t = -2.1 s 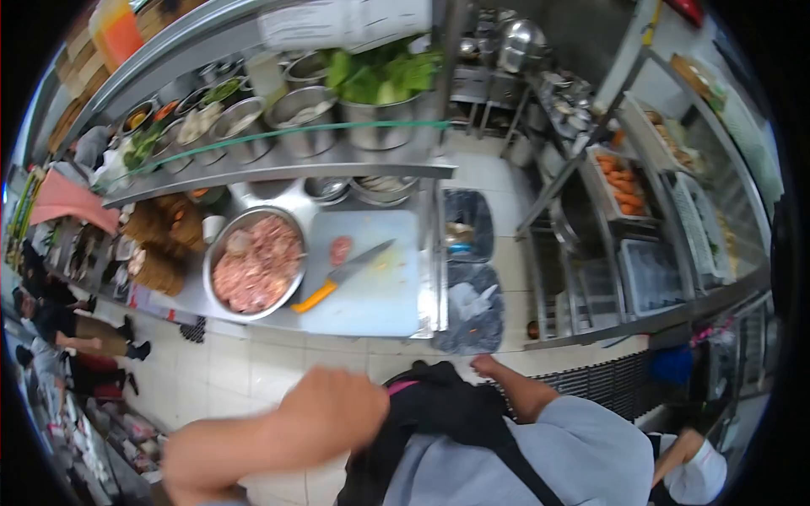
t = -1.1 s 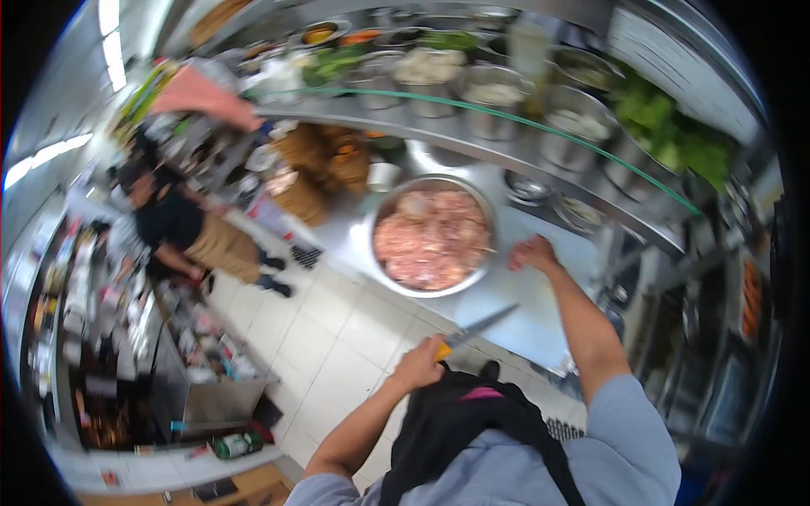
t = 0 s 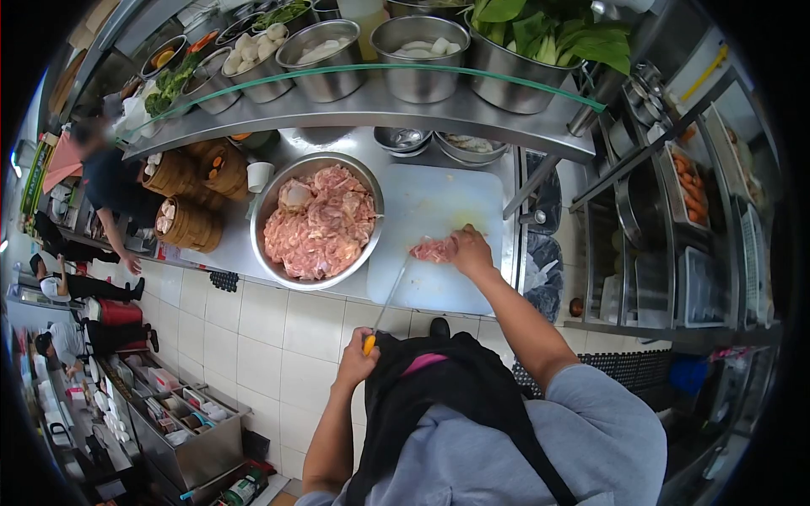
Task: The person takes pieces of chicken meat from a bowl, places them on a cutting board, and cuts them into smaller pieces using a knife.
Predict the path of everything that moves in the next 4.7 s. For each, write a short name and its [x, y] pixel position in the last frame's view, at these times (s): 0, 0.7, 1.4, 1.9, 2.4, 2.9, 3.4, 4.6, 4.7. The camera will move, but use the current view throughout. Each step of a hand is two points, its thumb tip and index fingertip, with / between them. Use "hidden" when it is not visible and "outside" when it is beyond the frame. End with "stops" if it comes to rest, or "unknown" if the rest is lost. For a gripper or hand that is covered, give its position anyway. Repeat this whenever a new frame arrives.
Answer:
knife with yellow handle: [385, 307] [378, 316] [401, 306] [403, 300] [408, 305] [412, 307] [374, 325] [379, 309] [378, 308]
small raw chicken piece: [433, 250] [415, 262] [417, 254] [417, 254] [417, 254] [417, 254] [422, 263] [436, 260] [438, 269]
left hand: [376, 347]/[368, 328] [381, 341]/[376, 341] [400, 323]/[394, 332] [408, 316]/[401, 321] [411, 323]/[403, 328] [416, 318]/[409, 324] [369, 349]/[360, 351] [374, 331]/[370, 341] [374, 332]/[370, 343]
right hand: [443, 243]/[452, 239] [414, 252]/[416, 250] [421, 260]/[422, 232] [419, 259]/[422, 232] [419, 259]/[422, 233] [420, 260]/[422, 232] [424, 258]/[430, 239] [431, 262]/[430, 265] [434, 269]/[436, 270]

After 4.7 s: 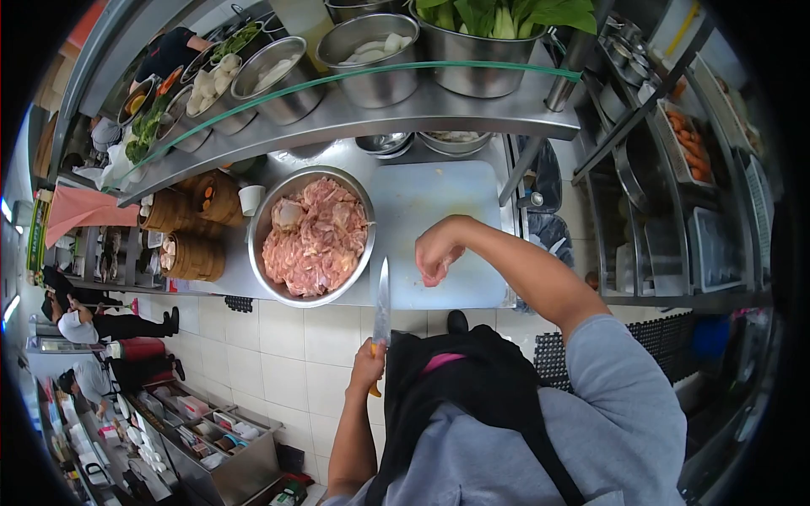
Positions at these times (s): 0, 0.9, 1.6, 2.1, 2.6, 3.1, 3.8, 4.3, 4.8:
knife with yellow handle: [381, 316] [383, 308] [402, 293] [383, 300] [383, 300] [409, 291] [406, 292] [417, 269] [421, 271]
small raw chicken piece: [433, 271] [412, 245] [419, 250] [433, 250] [424, 255] [431, 265] stops
left hand: [383, 338]/[381, 350] [385, 329]/[382, 341] [397, 327]/[390, 324] [386, 334]/[379, 331] [385, 332]/[379, 331] [404, 326]/[395, 322] [398, 325]/[391, 322] [409, 304]/[404, 301] [410, 308]/[403, 303]
right hand: [432, 270]/[434, 271] [406, 231]/[404, 235] [420, 254]/[420, 251] [440, 254]/[451, 248] [415, 237]/[415, 235] [429, 256]/[428, 252] [428, 256]/[430, 252] [432, 257]/[431, 252] [435, 255]/[432, 248]

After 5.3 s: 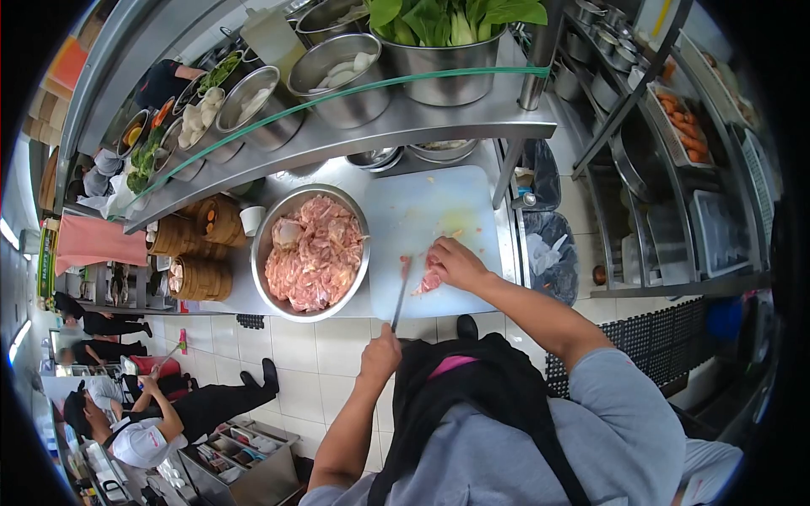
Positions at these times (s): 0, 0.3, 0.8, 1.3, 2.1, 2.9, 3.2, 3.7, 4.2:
knife with yellow handle: [400, 301] [417, 289] [411, 297] [419, 296] [415, 298] [425, 292] [434, 257] [405, 261] [421, 278]
small raw chicken piece: [429, 278] [432, 275] [430, 275] [433, 277] [436, 274] [433, 276] [434, 271] [443, 265] [442, 267]
left hand: [394, 333]/[387, 330] [407, 319]/[401, 315] [399, 327]/[392, 325] [412, 324]/[406, 321] [402, 332]/[395, 330] [418, 330]/[410, 326] [423, 292]/[417, 290] [398, 298]/[390, 297] [409, 314]/[401, 313]
right hand: [434, 265]/[432, 258] [436, 265]/[432, 258] [437, 266]/[433, 261] [437, 273]/[434, 264] [447, 271]/[441, 266] [439, 275]/[438, 268] [437, 274]/[438, 271] [446, 273]/[445, 271] [449, 269]/[446, 261]

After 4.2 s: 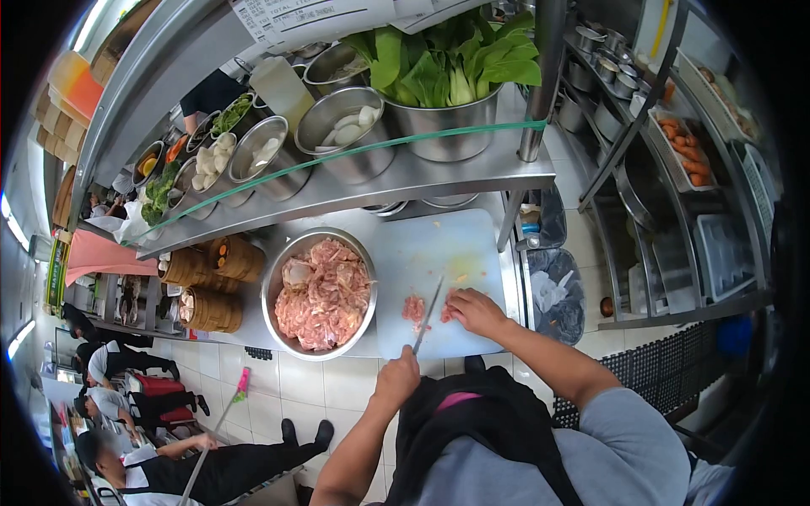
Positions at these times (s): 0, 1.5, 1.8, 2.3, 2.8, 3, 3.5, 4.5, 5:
knife with yellow handle: [427, 321] [419, 330] [435, 340] [440, 332] [419, 329] [429, 338] [439, 328] [426, 337] [449, 314]
left hand: [414, 356]/[407, 354] [412, 364]/[406, 362] [425, 373]/[418, 371] [431, 360]/[425, 359] [411, 361]/[404, 361] [416, 372]/[408, 372] [430, 360]/[423, 358] [414, 376]/[408, 373] [436, 348]/[431, 344]

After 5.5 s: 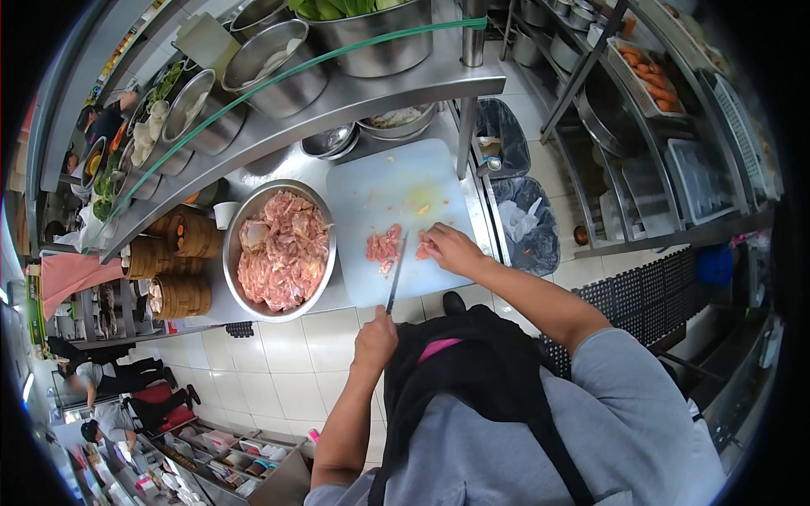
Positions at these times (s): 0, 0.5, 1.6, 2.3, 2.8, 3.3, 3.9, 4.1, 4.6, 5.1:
knife with yellow handle: [396, 277] [419, 257] [377, 244] [375, 280] [376, 284] [377, 289] [370, 300] [375, 298] [382, 289] [384, 287]
small raw chicken piece: [423, 247] [420, 244] [411, 239] [407, 254] [421, 240] [286, 217] hidden hidden hidden hidden
large raw chicken piece with skin: [254, 234] [254, 234] [254, 234] [254, 234] [254, 234] [254, 234] [251, 227] [257, 218] [261, 226] [387, 232]
left hand: [391, 316]/[382, 315] [414, 290]/[406, 289] [371, 279]/[367, 276] [371, 316]/[366, 312] [370, 317]/[367, 313] [366, 315]/[366, 310] stops
right hand: [431, 244]/[428, 239] [426, 248]/[425, 242] [432, 221]/[423, 219] [408, 270]/[410, 241] [415, 239]/[414, 232] [278, 219]/[284, 208] [245, 235]/[254, 221] [249, 224]/[258, 220] [267, 200]/[258, 188] [402, 229]/[415, 220]

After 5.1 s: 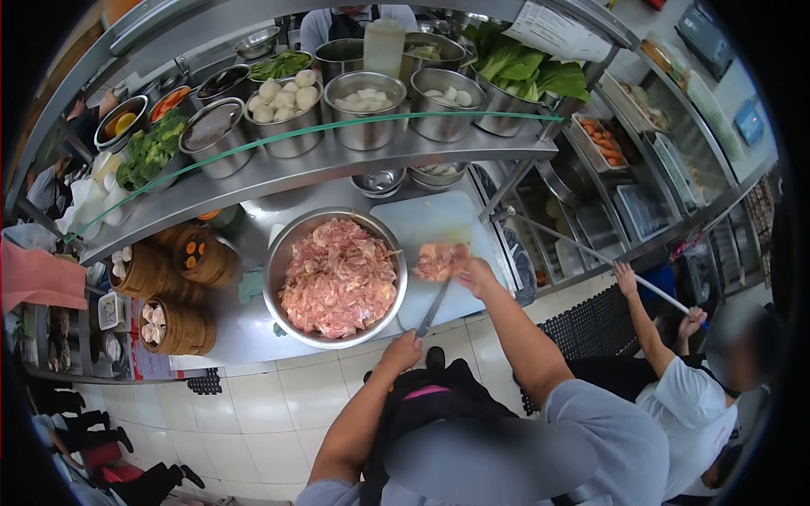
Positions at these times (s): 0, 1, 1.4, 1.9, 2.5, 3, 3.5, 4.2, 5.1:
knife with yellow handle: [432, 311] [417, 323] [405, 327] [402, 321] [411, 327] [432, 307] [413, 310] [421, 319] [433, 297]
large raw chicken piece with skin: [438, 262] [437, 268] [439, 264] [434, 265] [442, 264] [450, 271] [447, 280] [438, 267] [452, 270]
left hand: [419, 337]/[415, 332] [406, 352]/[398, 352] [402, 354]/[396, 355] [405, 347]/[400, 350] [422, 351]/[419, 357] [437, 334]/[429, 333] [423, 337]/[421, 344] [430, 347]/[428, 354] [437, 329]/[430, 329]
right hand: [456, 257]/[460, 251] [435, 259]/[435, 246] [440, 260]/[433, 255] [451, 249]/[456, 237] [437, 257]/[434, 253] [459, 260]/[462, 245] [442, 275]/[430, 268] [442, 247]/[445, 234] [474, 274]/[480, 275]

